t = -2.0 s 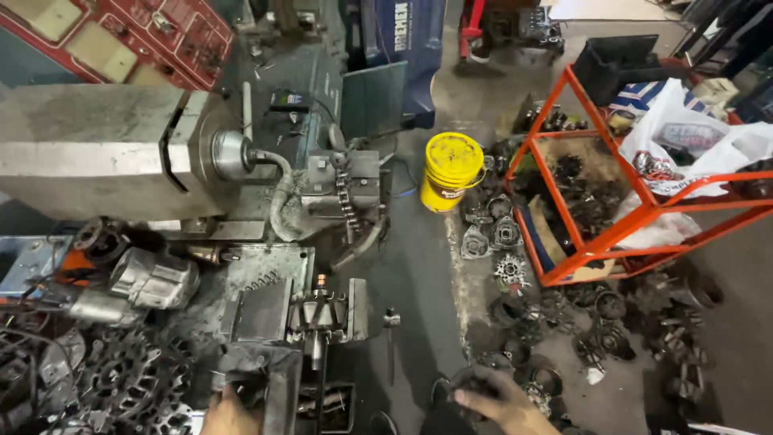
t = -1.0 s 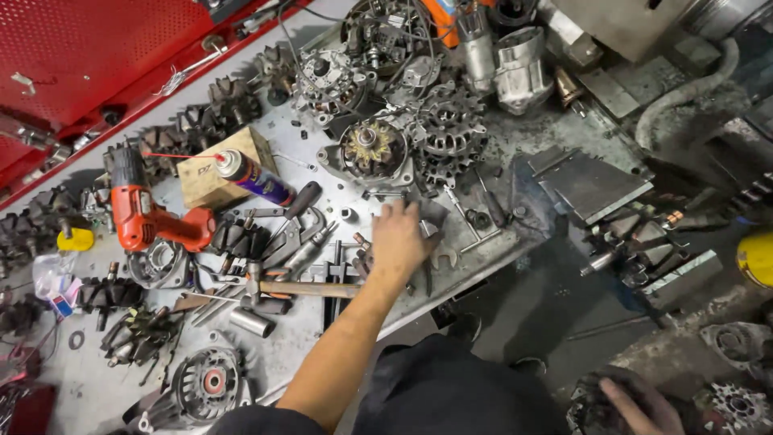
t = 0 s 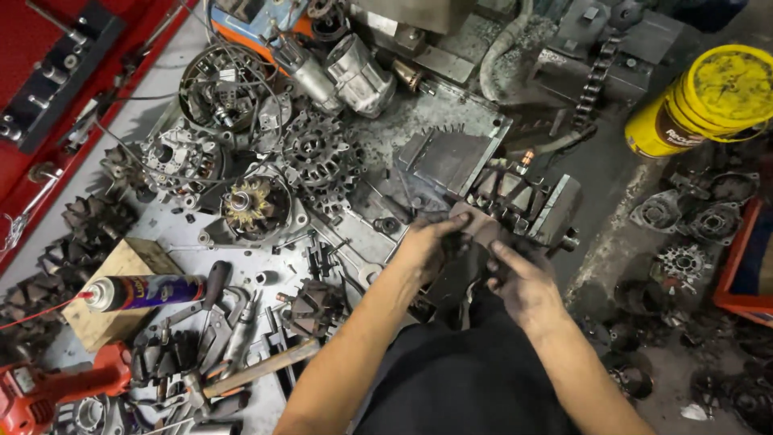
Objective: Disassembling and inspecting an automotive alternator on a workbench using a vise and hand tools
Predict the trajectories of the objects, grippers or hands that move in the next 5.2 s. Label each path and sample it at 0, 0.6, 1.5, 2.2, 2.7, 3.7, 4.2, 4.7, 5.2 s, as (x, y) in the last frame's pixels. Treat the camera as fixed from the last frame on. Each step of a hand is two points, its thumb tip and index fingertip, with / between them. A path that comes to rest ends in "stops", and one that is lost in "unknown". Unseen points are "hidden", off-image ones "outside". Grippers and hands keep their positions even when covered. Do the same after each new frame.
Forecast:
strip of dark sandpaper: (479, 226) (488, 226) (491, 237) (500, 230) (494, 215) (484, 213) (486, 208) (486, 217) (483, 202)
left hand: (472, 218)/(467, 220) (495, 219)/(485, 224) (492, 232)/(480, 221) (482, 209)/(487, 231) (494, 211)/(483, 209) (466, 193)/(471, 207) (488, 216)/(472, 198) (467, 197)/(475, 211) (479, 214)/(464, 194)
right hand: (490, 245)/(499, 245) (493, 233)/(504, 236) (503, 263)/(500, 262) (560, 274)/(559, 284) (598, 251)/(597, 254) (619, 235)/(618, 241) (623, 238)/(622, 243) (617, 237)/(616, 246) (613, 249)/(606, 255)

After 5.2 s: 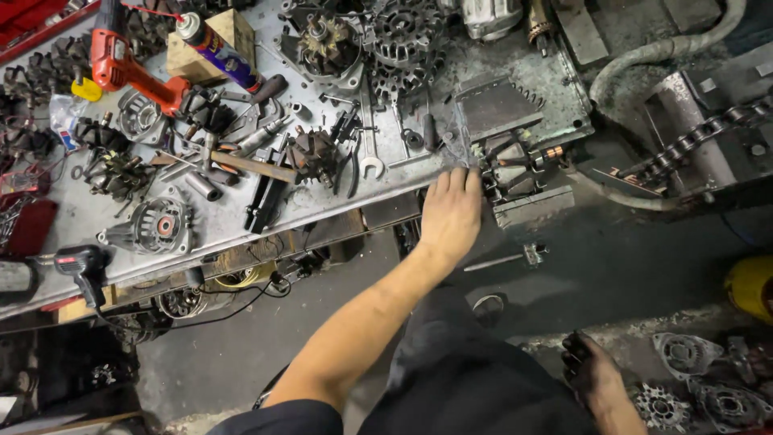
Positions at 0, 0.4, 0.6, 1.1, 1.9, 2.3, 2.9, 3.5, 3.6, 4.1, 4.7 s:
strip of dark sandpaper: (479, 191) (474, 185) (475, 189) (474, 187) (471, 211) (460, 192) (467, 196) (471, 191) (468, 190) (467, 181) (472, 172)
left hand: (469, 197)/(471, 172) (484, 188)/(464, 198) (480, 194)/(469, 187) (481, 184)/(478, 172) (481, 178)/(477, 191) (457, 200)/(454, 185) (479, 172)/(475, 187) (468, 205)/(462, 198) (482, 189)/(465, 198) (470, 178)/(466, 188) (462, 199)/(465, 188)
right hand: (582, 334)/(573, 334) (593, 344)/(585, 341) (593, 347)/(579, 346) (571, 345)/(552, 346) (554, 361)/(546, 358) (556, 386)/(564, 363) unknown

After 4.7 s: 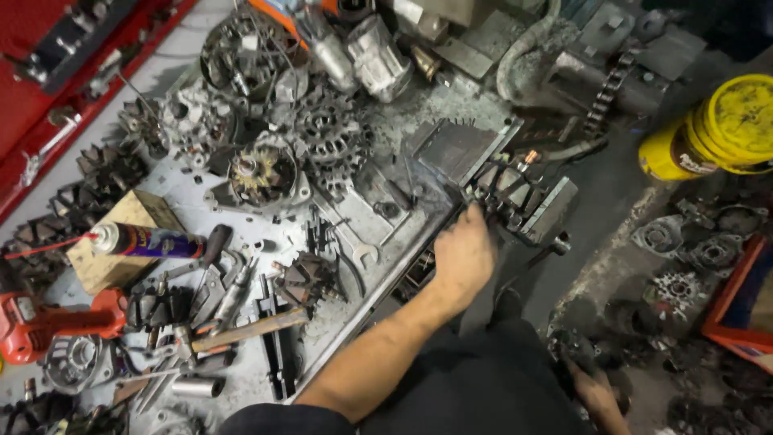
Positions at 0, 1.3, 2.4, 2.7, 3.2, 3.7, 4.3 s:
strip of dark sandpaper: (471, 207) (454, 206) (474, 196) (468, 218) (475, 219) (488, 194) (472, 191)
alternator rotor with copper slip rings: (506, 191) (506, 191) (506, 191) (506, 191) (509, 178) (533, 137) (527, 166)
steel vise handle: (540, 255) (540, 255) (566, 236) (602, 188) (524, 251) stops
left hand: (480, 234)/(474, 223) (464, 206)/(445, 196) (485, 193)/(478, 214) (488, 207)/(479, 202) (483, 216)/(472, 224) (504, 195)/(494, 193) (482, 197)/(491, 232)
right hand: (562, 347)/(567, 357) (522, 294)/(527, 273) (537, 242)/(522, 230) (643, 204)/(625, 178) (529, 148)/(520, 137) (550, 94)/(555, 115) (534, 120)/(538, 132)

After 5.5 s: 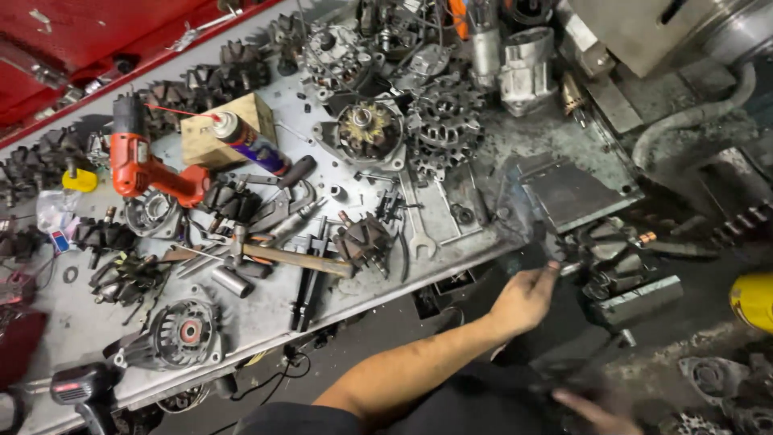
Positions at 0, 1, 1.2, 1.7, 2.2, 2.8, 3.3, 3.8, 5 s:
strip of dark sandpaper: (534, 259) (388, 59) (393, 54) (406, 43) (422, 28) (572, 278) (585, 288) (582, 277) (580, 261)
left hand: (556, 262)/(539, 295) (406, 80)/(402, 75) (412, 71)/(409, 70) (423, 65)/(412, 70) (433, 48)/(436, 36) (578, 287)/(569, 276) (584, 276)/(579, 256) (574, 247)/(556, 228) (589, 248)/(574, 248)
right hand: (566, 385)/(576, 359) (573, 327)/(600, 323) unknown

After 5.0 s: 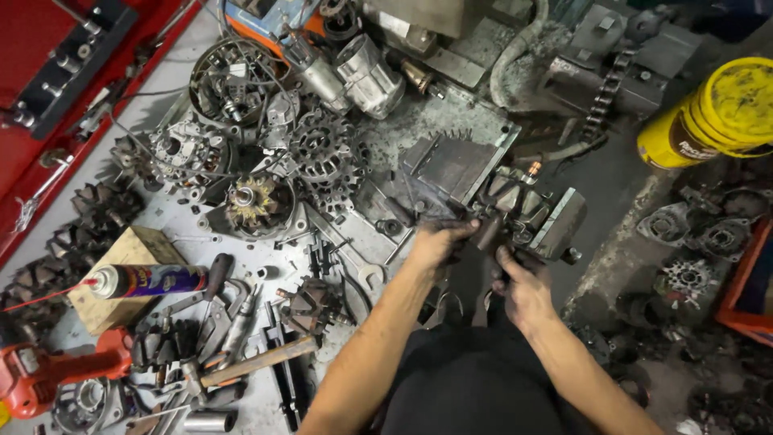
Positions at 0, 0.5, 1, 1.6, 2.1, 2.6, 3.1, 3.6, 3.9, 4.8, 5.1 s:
strip of dark sandpaper: (488, 232) (487, 228) (480, 226) (494, 239) (497, 236) (475, 236) (484, 239) (469, 232) (490, 228) (474, 223) (485, 222)
left hand: (483, 220)/(475, 226) (479, 219)/(473, 219) (478, 216)/(468, 216) (480, 229)/(478, 218) (494, 225)/(484, 238) (484, 222)/(455, 232) (484, 241)/(472, 232) (483, 222)/(465, 228) (489, 243)/(475, 218) (480, 224)/(469, 236) (496, 248)/(482, 217)
right hand: (495, 250)/(499, 256) (497, 241)/(502, 250) (497, 236)/(501, 247) (491, 253)/(490, 254) (534, 292)/(521, 275) (585, 292)/(578, 296) (637, 302)/(630, 312) (637, 297)/(632, 303) (652, 306)/(641, 310) (634, 340)/(616, 310) (606, 315)/(595, 313)

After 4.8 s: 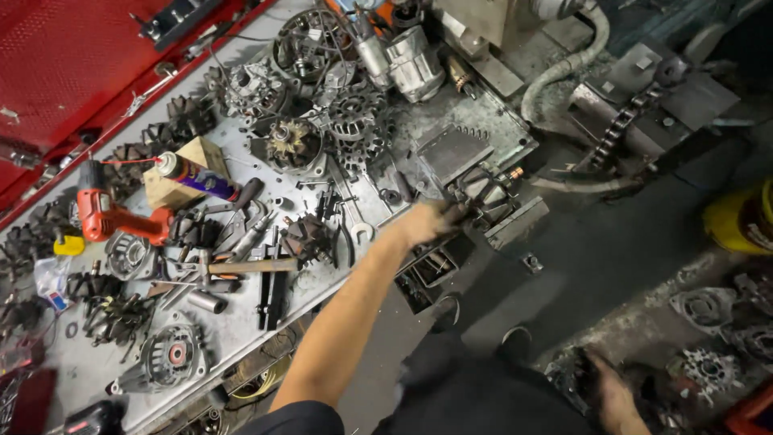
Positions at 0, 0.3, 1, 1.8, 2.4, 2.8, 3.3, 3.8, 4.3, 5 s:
strip of dark sandpaper: (453, 215) (454, 212) (454, 206) (454, 226) (464, 218) (445, 214) (473, 236) (471, 231) (450, 229) (453, 206)
left hand: (457, 216)/(447, 226) (456, 237)/(453, 207) (473, 217)/(460, 204) (470, 193)/(468, 214) (458, 227)/(456, 212) (465, 220)/(443, 202) (472, 209)/(465, 225) (465, 208)/(449, 207) (450, 245)/(454, 207) (452, 237)/(448, 215)
right hand: (592, 382)/(586, 350) (567, 346)/(560, 343) (561, 355)/(552, 362) (547, 355)/(548, 351) (518, 310)/(522, 317) (452, 228)/(479, 235) (474, 239)/(483, 241) (465, 248)/(468, 249) (448, 231)/(454, 230) (487, 280)/(490, 274)

